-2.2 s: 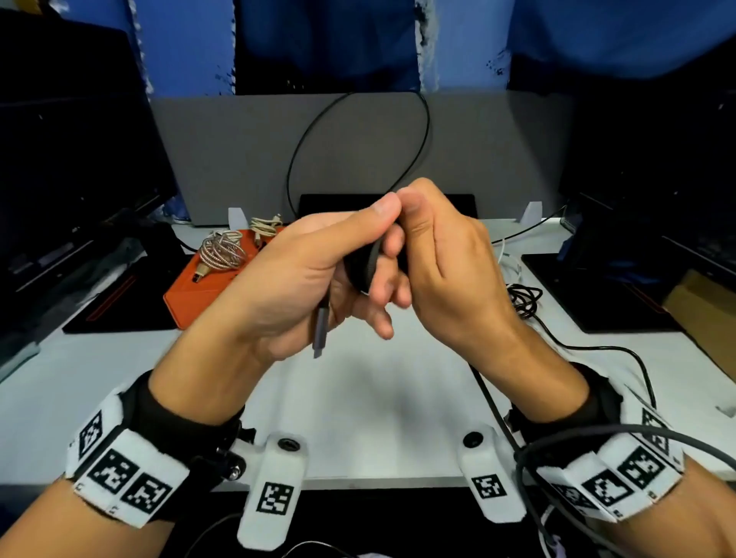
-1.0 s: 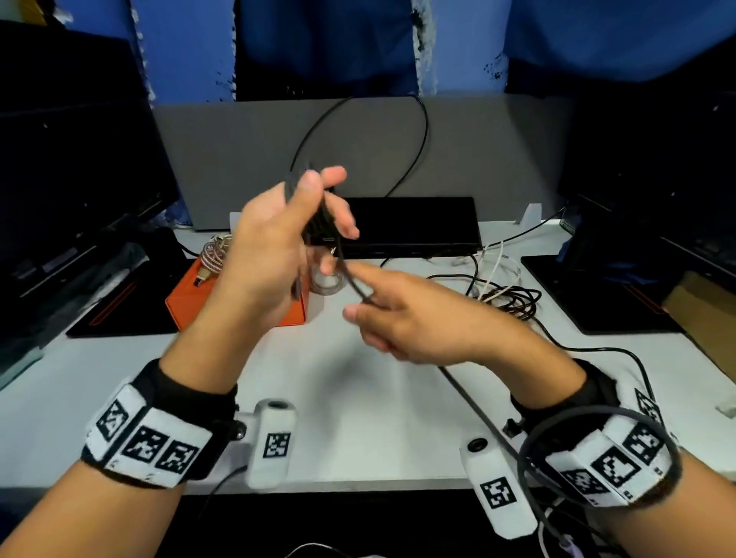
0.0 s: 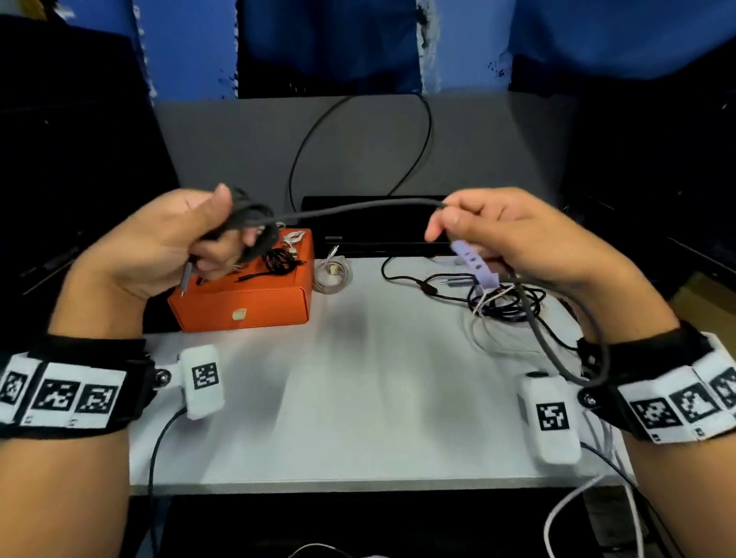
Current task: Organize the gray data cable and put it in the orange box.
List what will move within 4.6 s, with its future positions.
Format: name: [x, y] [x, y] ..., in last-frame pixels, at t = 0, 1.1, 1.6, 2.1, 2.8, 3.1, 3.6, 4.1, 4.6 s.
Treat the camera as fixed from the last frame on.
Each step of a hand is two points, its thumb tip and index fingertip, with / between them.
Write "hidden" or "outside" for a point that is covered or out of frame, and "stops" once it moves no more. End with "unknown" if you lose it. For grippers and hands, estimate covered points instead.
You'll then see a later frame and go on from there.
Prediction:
gray data cable with purple tie: [253, 225] [399, 278] [401, 297] [396, 226] [379, 233] [381, 245] [298, 168] [367, 216] [385, 260]
left hand: [236, 183]/[247, 240] [396, 211]/[420, 258] [390, 243]/[413, 283] [355, 187]/[371, 225] [367, 205]/[374, 258] [376, 205]/[397, 258] [263, 126]/[278, 152] [377, 213]/[366, 256] [374, 196]/[370, 249]
right hand: [443, 218]/[435, 243] [412, 194]/[387, 225] [397, 213]/[371, 224] [427, 182]/[390, 184] [400, 201]/[399, 210] [410, 194]/[401, 244] [386, 235]/[367, 240] [389, 230]/[403, 246] [383, 210]/[384, 240]

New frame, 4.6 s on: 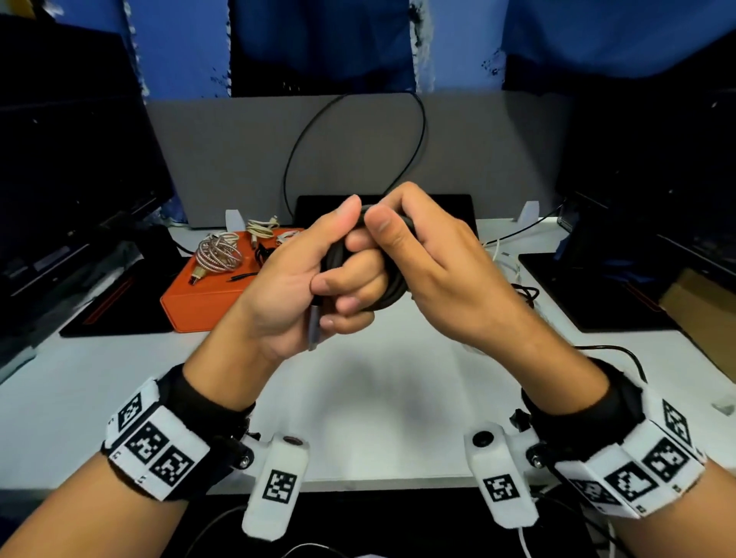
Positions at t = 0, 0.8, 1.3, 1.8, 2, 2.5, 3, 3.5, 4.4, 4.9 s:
gray data cable with purple tie: [374, 259] [385, 261] [382, 259] [379, 258] [371, 274] [382, 263] [368, 236] [379, 245] [344, 241] [352, 228]
left hand: [362, 195]/[359, 247] [366, 191]/[378, 239] [363, 225]/[367, 225] [377, 248]/[354, 216] [368, 260]/[393, 210] [377, 208]/[375, 238] [342, 190]/[363, 195] [348, 195]/[373, 194] [352, 201]/[358, 190] [322, 179]/[349, 188]
right hand: [371, 208]/[374, 239] [379, 195]/[398, 249] [378, 212]/[412, 257] [375, 210]/[398, 262] [359, 221]/[372, 273] [374, 198]/[392, 256] [399, 245]/[404, 264] [397, 202]/[381, 210] [360, 259]/[358, 205] [408, 196]/[400, 206]

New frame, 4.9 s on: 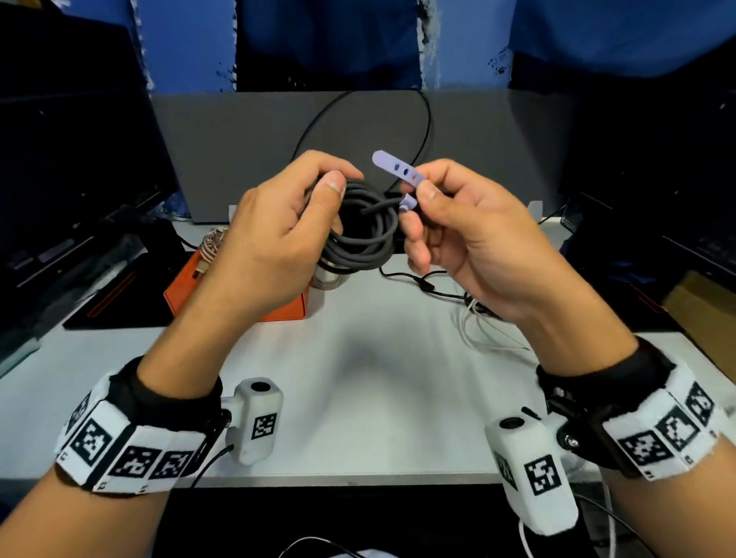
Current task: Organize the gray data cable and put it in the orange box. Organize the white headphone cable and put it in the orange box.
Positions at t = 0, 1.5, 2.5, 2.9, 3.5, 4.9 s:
gray data cable with purple tie: [360, 224] [371, 215] [384, 218] [380, 218] [378, 226] [351, 262]
white cable: [483, 327] [483, 327] [483, 327] [483, 327] [483, 327] [504, 334]
left hand: [331, 175]/[357, 183] [409, 270]/[353, 167] [400, 265]/[363, 183] [401, 268]/[369, 185] [368, 215]/[363, 201] [352, 248]/[341, 247]
right hand: [416, 193]/[409, 202] [387, 214]/[394, 235] [406, 201]/[406, 232] [403, 201]/[406, 232] [395, 217]/[393, 232] [451, 305]/[454, 309]

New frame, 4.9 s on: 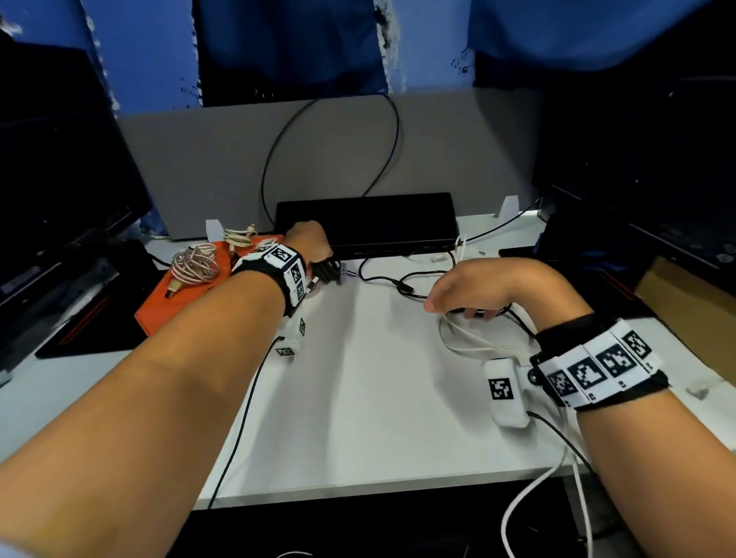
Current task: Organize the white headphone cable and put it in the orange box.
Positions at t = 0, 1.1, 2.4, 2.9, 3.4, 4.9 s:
white cable: [471, 334] [490, 315] [411, 259] [396, 270] [380, 217] [375, 184]
left hand: [328, 255]/[317, 255] [482, 358]/[477, 324] [401, 234]/[403, 239] [424, 298]/[427, 317] [278, 200]/[272, 228] [308, 221]/[311, 244]
right hand: [422, 307]/[428, 310] [480, 260]/[473, 276] [411, 196]/[408, 224] [382, 165]/[390, 207] [611, 49]/[595, 111] [615, 123]/[596, 111]

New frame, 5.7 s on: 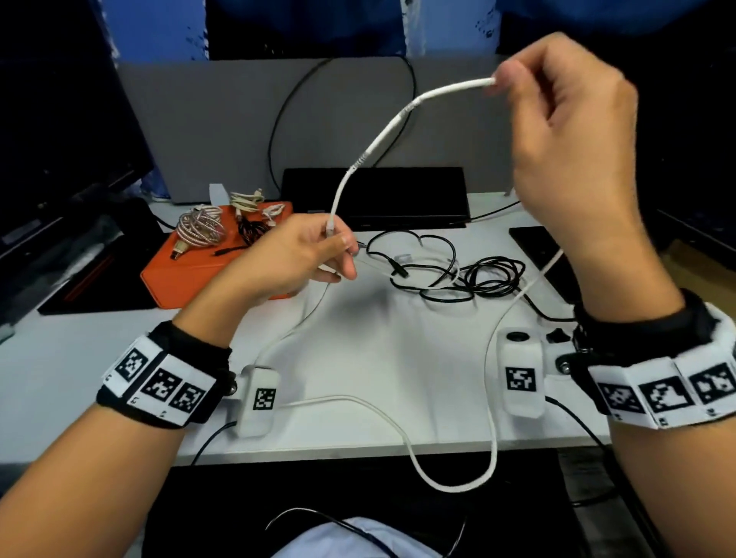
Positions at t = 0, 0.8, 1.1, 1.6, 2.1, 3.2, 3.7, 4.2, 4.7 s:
white cable: [368, 161] [314, 177] [334, 250] [263, 116] [335, 211] [364, 211] [360, 225] [349, 223] [317, 183]
left hand: [350, 238]/[351, 254] [300, 144]/[323, 155] [342, 209]/[338, 229] [222, 135]/[212, 130] [335, 189]/[340, 224] [343, 185]/[353, 204] [341, 194]/[360, 230] [339, 184]/[364, 222] [293, 140]/[340, 139]
right hand: [515, 62]/[501, 92] [369, 259]/[328, 236] [347, 272]/[351, 282] [485, 145]/[491, 158] [364, 203]/[342, 140] [389, 171]/[361, 185] [383, 189]/[362, 215] [371, 184]/[360, 210] [324, 259]/[324, 259]

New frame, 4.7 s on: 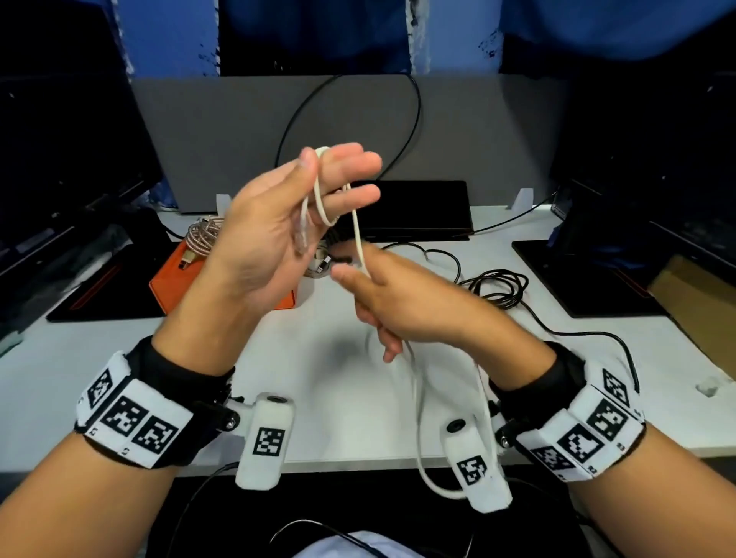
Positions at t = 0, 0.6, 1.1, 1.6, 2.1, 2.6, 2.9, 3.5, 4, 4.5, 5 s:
white cable: [328, 198] [340, 236] [357, 222] [364, 244] [319, 191] [373, 261] [275, 158] [301, 172] [326, 188] [307, 177] [373, 249]
thin black cable: [492, 286] [492, 286] [492, 286] [492, 286] [492, 286] [492, 286] [492, 286] [492, 286] [492, 286] [499, 287] [458, 323]
left hand: [307, 158]/[352, 157] [320, 232]/[338, 268] [350, 204]/[357, 224] [358, 200]/[366, 233] [296, 150]/[340, 154] [364, 257]/[374, 294] [240, 133]/[256, 153] [275, 167]/[294, 187] [340, 185]/[334, 232] [276, 135]/[323, 126] [370, 236]/[359, 284]
right hand: [333, 272]/[333, 271] [435, 216]/[457, 225] [384, 191]/[379, 154] [377, 201]/[360, 238] [343, 274]/[331, 274] [402, 262]/[420, 258] [474, 205]/[460, 207] [466, 143]/[459, 173] [338, 225]/[333, 159] [350, 255]/[340, 238] [386, 252]/[397, 256]

